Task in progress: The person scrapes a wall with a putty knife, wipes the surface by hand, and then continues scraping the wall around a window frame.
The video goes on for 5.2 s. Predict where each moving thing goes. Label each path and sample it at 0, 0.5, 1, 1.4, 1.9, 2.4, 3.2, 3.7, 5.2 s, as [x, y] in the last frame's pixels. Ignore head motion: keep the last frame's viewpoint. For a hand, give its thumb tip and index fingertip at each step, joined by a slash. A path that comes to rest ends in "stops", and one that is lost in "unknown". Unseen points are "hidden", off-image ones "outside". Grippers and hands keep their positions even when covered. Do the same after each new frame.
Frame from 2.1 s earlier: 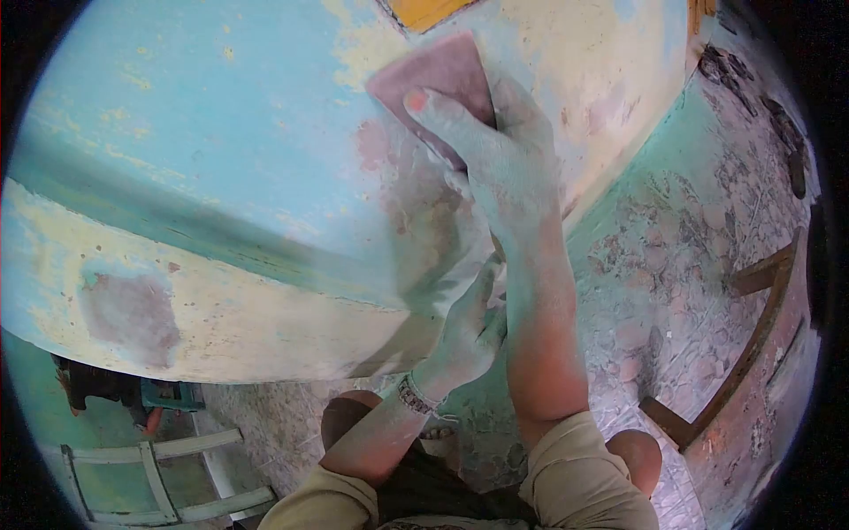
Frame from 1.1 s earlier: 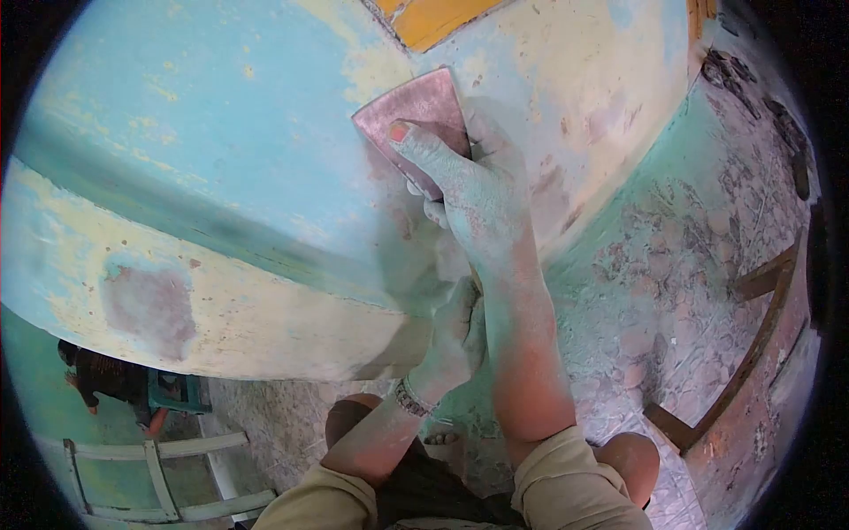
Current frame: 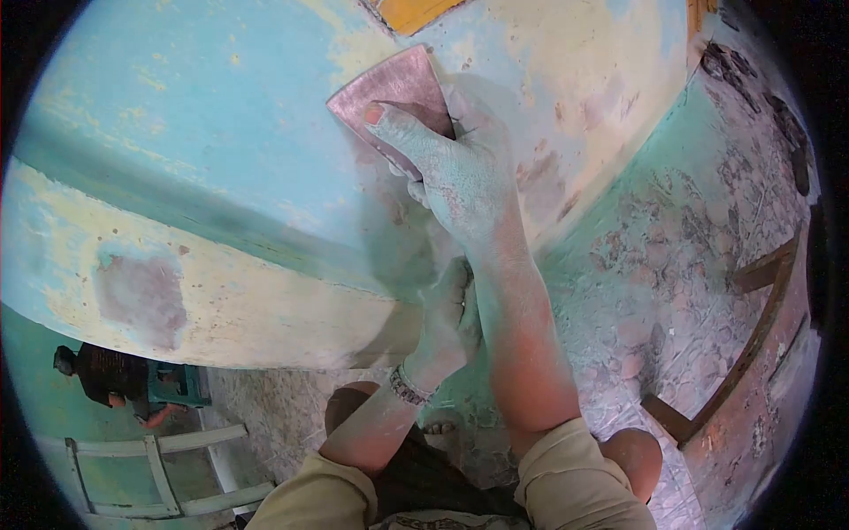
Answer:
putty knife with wooden handle: [428, 162] [434, 162] [424, 168] [422, 176] [406, 160] [415, 193] [478, 253] [453, 286] [328, 244]
left hand: [475, 283]/[486, 269] [482, 280]/[489, 256] [473, 286]/[482, 277] [468, 291]/[471, 262] [453, 285]/[464, 278] [466, 302]/[466, 306] [465, 324]/[468, 299] [427, 329]/[438, 316] [313, 332]/[339, 253]
right hand: [385, 124]/[393, 118] [384, 114]/[393, 102] [376, 115]/[383, 106] [372, 115]/[379, 116] [358, 97]/[366, 96] [368, 128]/[379, 121] [489, 189]/[480, 180] [503, 214]/[427, 230] [269, 249]/[315, 163]

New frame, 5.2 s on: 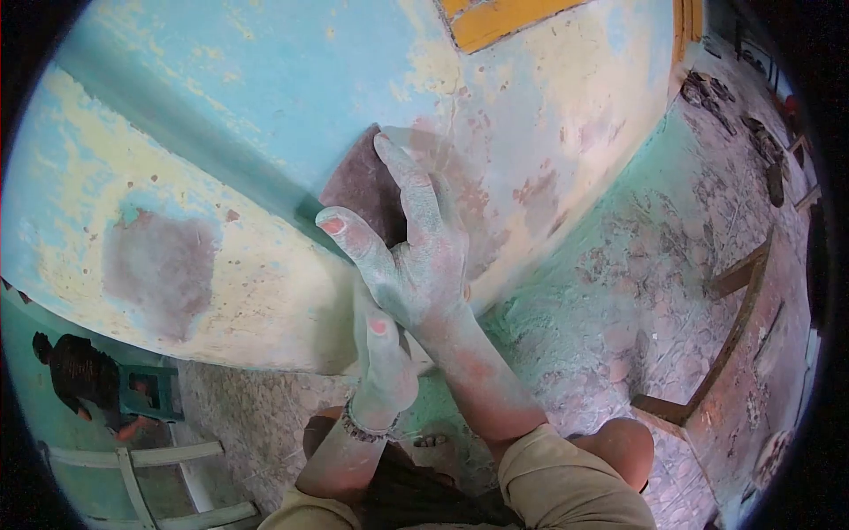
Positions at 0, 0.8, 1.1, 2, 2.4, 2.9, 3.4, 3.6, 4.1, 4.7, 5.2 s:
putty knife with wooden handle: [391, 225] [389, 222] [389, 227] [399, 246] [395, 243] [396, 249] [403, 249] [405, 248] [413, 231] [429, 235] [477, 247]
left hand: [376, 310]/[384, 241] [370, 227]/[351, 194] [368, 252]/[347, 209] [398, 344]/[379, 321] [406, 369]/[356, 331] [396, 372]/[346, 334] [407, 366]/[364, 328] [407, 363]/[363, 330] [408, 350]/[369, 318] [442, 350]/[398, 317] [451, 274]/[444, 248]
right hand: [329, 225]/[387, 148] [328, 219]/[386, 143] [321, 228]/[389, 146] [394, 179]/[388, 187] [398, 164]/[385, 179] [398, 164]/[388, 178] [407, 158]/[392, 166] [410, 154]/[400, 159] [418, 140]/[405, 146] [416, 147]/[411, 152] [461, 206]/[453, 186]

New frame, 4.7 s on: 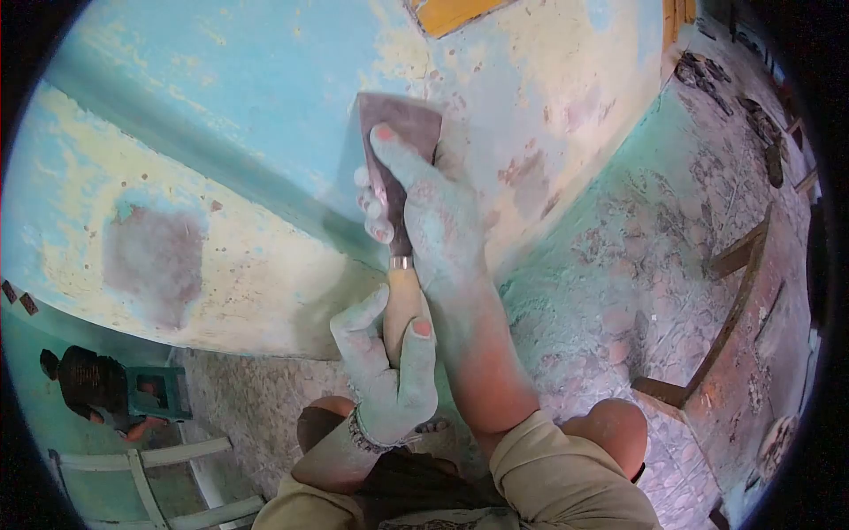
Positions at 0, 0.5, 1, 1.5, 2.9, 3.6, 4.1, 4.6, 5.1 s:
putty knife with wooden handle: [401, 215] [451, 225] [469, 172] [458, 132] [457, 127] [445, 114] [456, 121] [463, 123] [445, 126]
left hand: [422, 328]/[377, 296] [425, 252]/[420, 227] [402, 132]/[437, 129] [416, 107]/[459, 104] [427, 105]/[456, 113] [410, 83]/[449, 106] [422, 92]/[455, 117] [438, 94]/[460, 112] [422, 106]/[446, 127]
right hand: [381, 130]/[381, 136] [430, 184]/[427, 166] [469, 165]/[463, 176] [479, 143]/[482, 183] [470, 135]/[483, 181] [468, 119]/[483, 172] [470, 123]/[487, 178] [475, 121]/[486, 177] [462, 134]/[477, 180]

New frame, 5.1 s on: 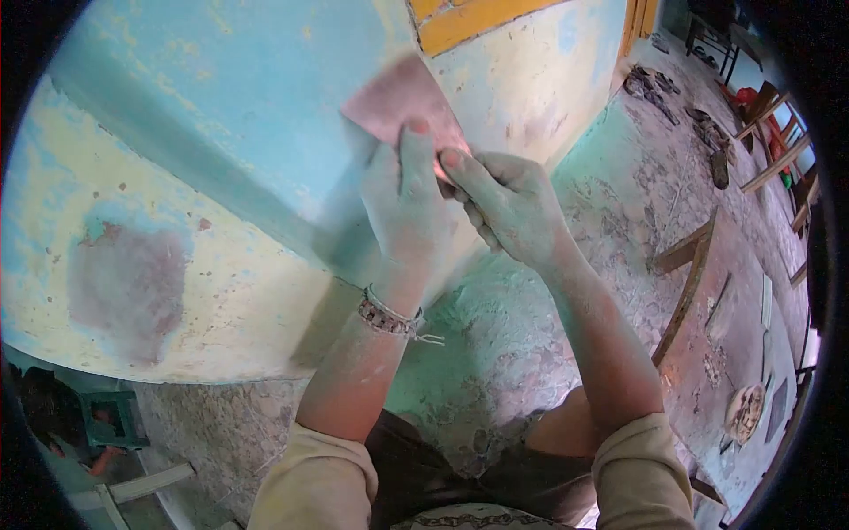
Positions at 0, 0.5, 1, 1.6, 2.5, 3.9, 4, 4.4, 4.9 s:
putty knife with wooden handle: [435, 146] [437, 152] [437, 158] [437, 153] [428, 159] [416, 154] [424, 169] [419, 146] [431, 155]
left hand: [418, 125]/[433, 146] [415, 123]/[436, 159] [411, 124]/[435, 160] [411, 126]/[432, 169] [406, 130]/[430, 174] [394, 126]/[414, 164] [403, 135]/[419, 168] [396, 120]/[419, 154] [407, 116]/[427, 148]
right hand: [453, 155]/[458, 198] [458, 161]/[456, 195] [455, 163]/[456, 202] [455, 161]/[452, 187] [446, 170]/[446, 208] [434, 166]/[437, 213] [436, 171]/[440, 219] [439, 153]/[428, 199] [446, 158]/[440, 208]

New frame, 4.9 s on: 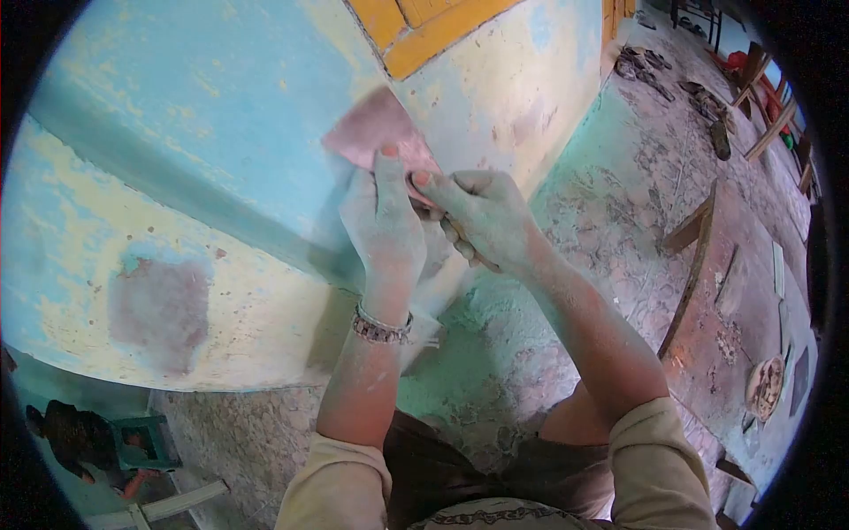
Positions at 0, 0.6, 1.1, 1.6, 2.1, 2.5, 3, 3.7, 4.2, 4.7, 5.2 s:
putty knife with wooden handle: [409, 172] [406, 167] [462, 133] [677, 215] [689, 182] [688, 186] [687, 188] [676, 216] [670, 229] [684, 218] [696, 208]
left hand: [380, 142]/[404, 167] [382, 139]/[410, 176] [372, 156]/[399, 184] [467, 172]/[434, 111] [505, 157]/[484, 100] [509, 159]/[494, 100] [506, 156]/[488, 102] [580, 240]/[562, 218] [558, 308]/[550, 291] [567, 280]/[553, 263] [550, 296]/[536, 291]
right hand: [421, 174]/[427, 218] [422, 166]/[434, 218] [469, 134]/[470, 182] [689, 246]/[686, 221] [708, 211]/[704, 183] [708, 211]/[708, 191] [707, 213]/[709, 194] [697, 221]/[698, 218] [692, 235]/[691, 229] [705, 209]/[710, 207] [703, 211]/[707, 201]

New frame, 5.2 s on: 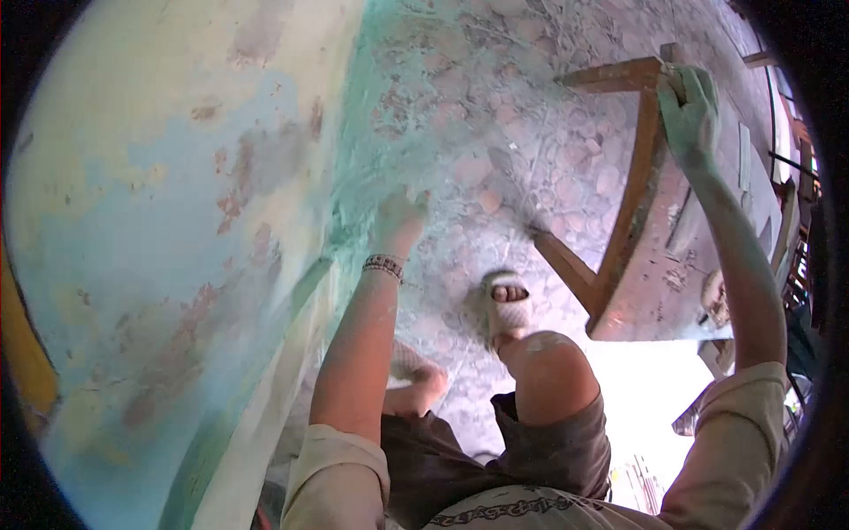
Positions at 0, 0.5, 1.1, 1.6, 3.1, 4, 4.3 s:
putty knife with wooden handle: [650, 69] [654, 64] [650, 55] [654, 1] [649, 18] hidden hidden
left hand: [427, 195]/[408, 187] [455, 334]/[450, 339] [384, 196]/[362, 213] [365, 260]/[358, 265] [396, 148]/[387, 151] [261, 242]/[252, 263] [190, 288]/[184, 287]
right hand: [664, 80]/[670, 64] [665, 86]/[670, 74] [674, 83]/[678, 69] [675, 23]/[681, 18] [664, 23]/[675, 36] [642, 35]/[642, 40] unknown

